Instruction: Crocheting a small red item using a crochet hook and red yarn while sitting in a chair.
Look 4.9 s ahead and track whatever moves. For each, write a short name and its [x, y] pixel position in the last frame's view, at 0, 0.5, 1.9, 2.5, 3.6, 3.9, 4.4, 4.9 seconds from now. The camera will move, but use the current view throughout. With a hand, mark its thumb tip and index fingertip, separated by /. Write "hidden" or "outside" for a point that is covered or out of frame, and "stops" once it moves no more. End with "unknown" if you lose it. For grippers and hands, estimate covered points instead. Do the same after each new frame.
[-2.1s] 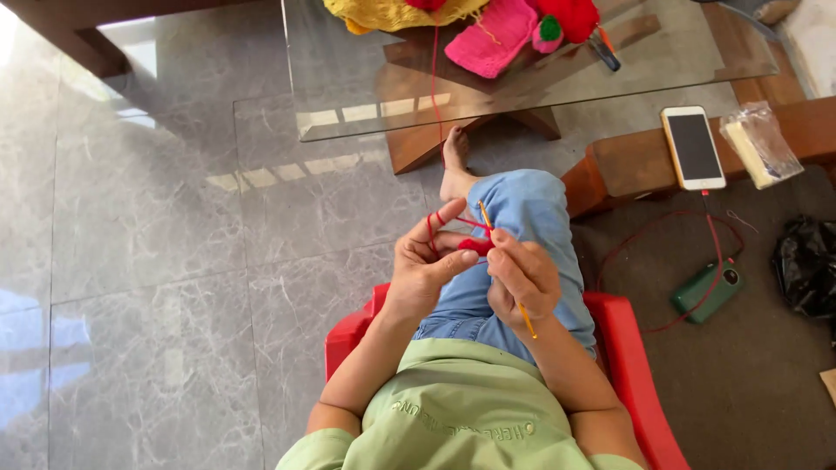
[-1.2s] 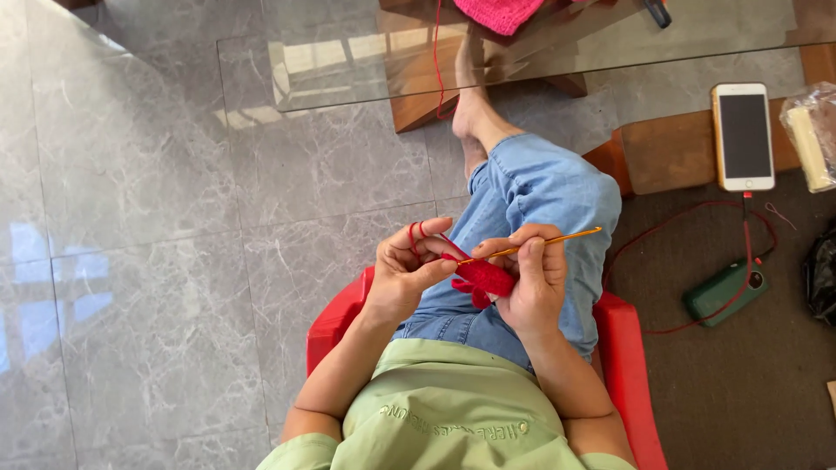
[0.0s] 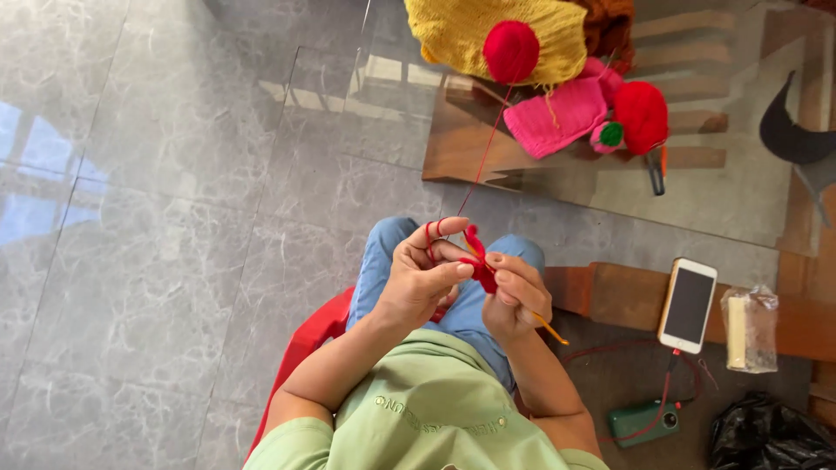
orange-gold crochet hook: [517, 296] [567, 233] [552, 241] [547, 261] [567, 266] [561, 262] [565, 249] [556, 262]
small red crochet piece: [479, 266] [508, 245] [525, 268] [514, 255] [486, 251] [495, 253] [527, 261] [521, 259]
left hand: [472, 271]/[463, 224] [479, 226]/[474, 196] [490, 237]/[500, 178] [516, 249]/[505, 196] [495, 254]/[492, 223] [500, 252]/[495, 227] [490, 240]/[485, 243] [523, 256]/[515, 199]
right hand: [504, 297]/[499, 276] [585, 231]/[562, 230] [563, 235]/[543, 242] [546, 253]/[534, 246] [576, 262]/[554, 262] [569, 265]/[548, 256] [577, 249]/[564, 250] [559, 257]/[544, 255]

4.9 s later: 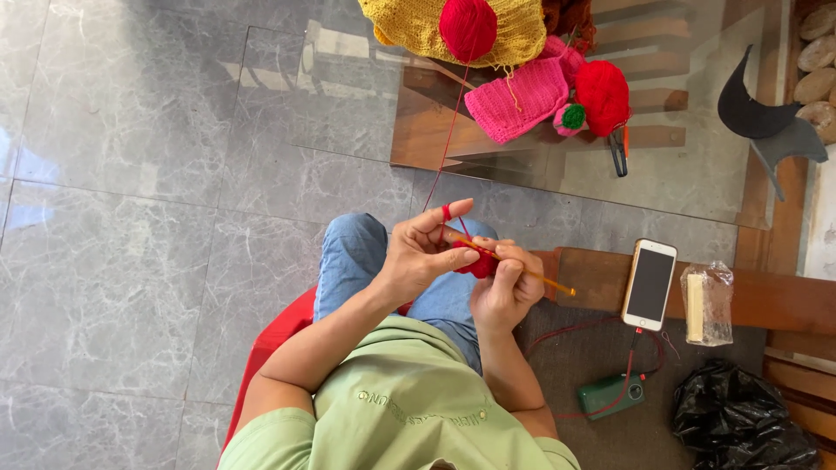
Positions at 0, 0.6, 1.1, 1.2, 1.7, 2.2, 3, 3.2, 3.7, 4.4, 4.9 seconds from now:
orange-gold crochet hook: [513, 264] [509, 263] [503, 276] [510, 267] [525, 280] [503, 251] [528, 252] [534, 256] [533, 264] [486, 271] [528, 269]
small red crochet piece: [478, 262] [480, 259] [478, 260] [474, 258] [453, 254] [470, 254] [492, 269] [495, 268] [482, 270] [474, 250] [476, 270]
left hand: [479, 261]/[469, 201] [489, 262]/[473, 191] [483, 265]/[468, 201] [479, 260]/[467, 204] [455, 251]/[459, 213] [472, 250]/[462, 225] [473, 286]/[469, 191] [477, 267]/[469, 193] [459, 265]/[456, 205] [465, 256]/[449, 192] [457, 253]/[451, 197]
right hand: [515, 259]/[502, 257] [499, 258]/[494, 249] [482, 265]/[494, 257] [511, 275]/[499, 257] [534, 290]/[515, 273] [515, 257]/[499, 250] [544, 247]/[527, 248] [554, 251]/[533, 253] [545, 260]/[525, 263] [475, 272]/[477, 255] [545, 273]/[525, 267]

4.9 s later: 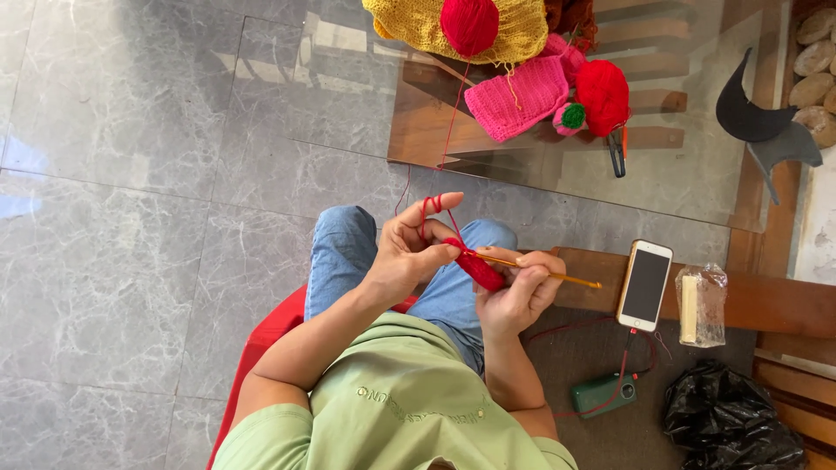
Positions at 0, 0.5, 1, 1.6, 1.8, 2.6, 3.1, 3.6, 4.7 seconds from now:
orange-gold crochet hook: [530, 269] [517, 273] [498, 265] [514, 271] [511, 275] [520, 278] [497, 273] [523, 268] [505, 263]
small red crochet piece: [478, 269] [482, 270] [471, 260] [462, 271] [464, 277] [468, 273] stops
left hand: [460, 251]/[455, 194] [472, 259]/[468, 209] [472, 257]/[461, 194] [446, 255]/[442, 208] [452, 258]/[450, 211] [453, 259]/[443, 210] [468, 276]/[455, 216] [458, 266]/[445, 205] [463, 271]/[457, 212]
right hand: [548, 273]/[528, 266] [522, 271]/[504, 265] [494, 265]/[487, 250] [530, 273]/[508, 266] [525, 277]/[506, 272] [535, 282]/[516, 274] [508, 270]/[493, 265] [539, 271]/[517, 263] [517, 266]/[501, 257]

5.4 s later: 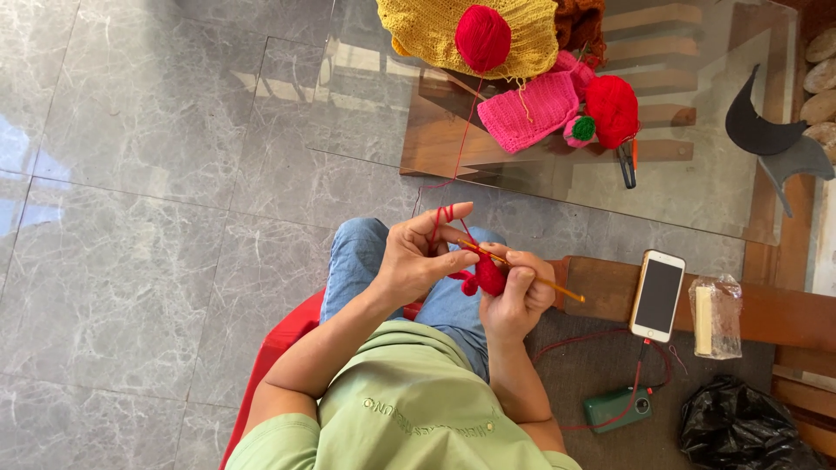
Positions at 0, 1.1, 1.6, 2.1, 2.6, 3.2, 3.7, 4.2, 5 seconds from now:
orange-gold crochet hook: [521, 270] [525, 270] [531, 274] [527, 265] [532, 277] [532, 284] [534, 299] [520, 276] [523, 337]
small red crochet piece: [487, 273] [485, 265] [472, 279] [475, 279] [479, 287] [474, 297] [476, 294] [479, 296] [490, 367]
left hand: [477, 261]/[466, 204] [478, 263]/[470, 212] [458, 262]/[466, 225] [455, 260]/[463, 212] [469, 272]/[477, 214] [460, 278]/[481, 236] [463, 284]/[465, 200] [474, 281]/[450, 185] [401, 346]/[389, 363]
right hand: [528, 267]/[510, 261] [536, 275]/[521, 262] [550, 279]/[528, 270] [550, 266]/[528, 262] [553, 282]/[533, 275] [550, 289]/[527, 281] [543, 307]/[527, 291] [539, 282]/[520, 275] [541, 334]/[522, 332]

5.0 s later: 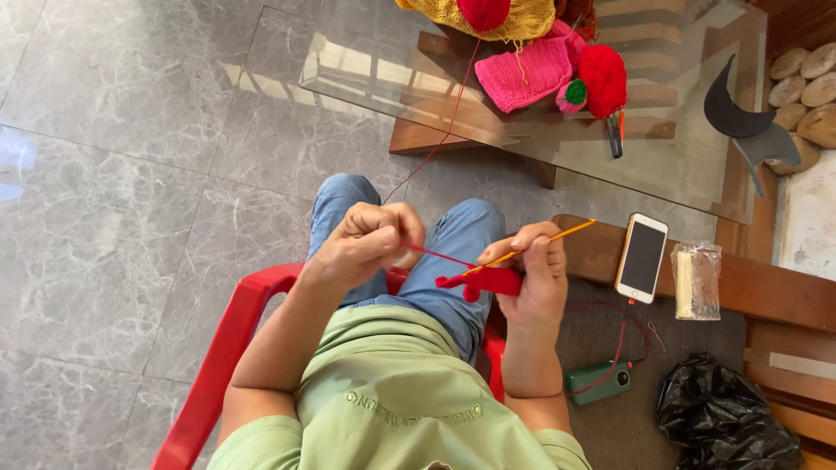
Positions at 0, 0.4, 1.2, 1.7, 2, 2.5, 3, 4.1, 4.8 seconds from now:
orange-gold crochet hook: [526, 248] [522, 381] [494, 356] [529, 334] [528, 339] [530, 376] [511, 390] [537, 357] [511, 367]
small red crochet piece: [491, 281] [493, 343] [473, 346] [475, 360] [472, 365] [471, 367] [465, 367] [476, 362] [470, 359]
left hand: [403, 238]/[387, 262] [502, 330]/[460, 220] [482, 366]/[431, 264] [458, 367]/[445, 293] [450, 367]/[443, 299] [448, 350]/[440, 293] [445, 337]/[440, 309] [460, 355]/[456, 295] [473, 362]/[461, 290]
right hand: [546, 241]/[525, 245] [509, 362]/[506, 348] [486, 354]/[480, 345] [561, 342]/[531, 329] [555, 347]/[529, 334] [531, 383]/[512, 357] [501, 393]/[496, 359] [559, 373]/[538, 351] [516, 387]/[501, 350]

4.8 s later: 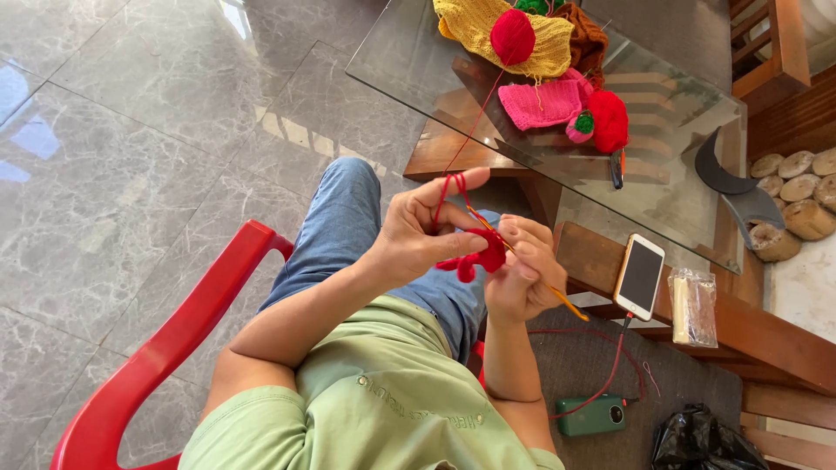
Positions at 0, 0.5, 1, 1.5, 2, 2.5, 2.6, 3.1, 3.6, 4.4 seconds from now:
orange-gold crochet hook: [526, 262] [554, 270] [547, 253] [564, 257] [523, 291] [514, 282] [522, 274] [564, 281] [563, 290] [565, 315]
small red crochet piece: [486, 251] [466, 250] [509, 259] [523, 272] [495, 260] [492, 263] [492, 265] [483, 270] [465, 275] [465, 290]
left hand: [490, 251]/[488, 176] [473, 238]/[481, 192] [475, 239]/[476, 220] [452, 230]/[482, 204] [512, 268]/[480, 152] [506, 277]/[473, 157] [495, 269]/[470, 158] [486, 266]/[465, 153] [477, 268]/[488, 177] [475, 275]/[489, 177]
right hand: [530, 278]/[516, 251] [567, 276]/[543, 261] [567, 257]/[543, 250] [589, 259]/[564, 259] [512, 289]/[518, 272] [514, 279]/[516, 262] [527, 281]/[524, 264] [583, 296]/[560, 279] [583, 303]/[561, 287] [589, 330]/[569, 310]

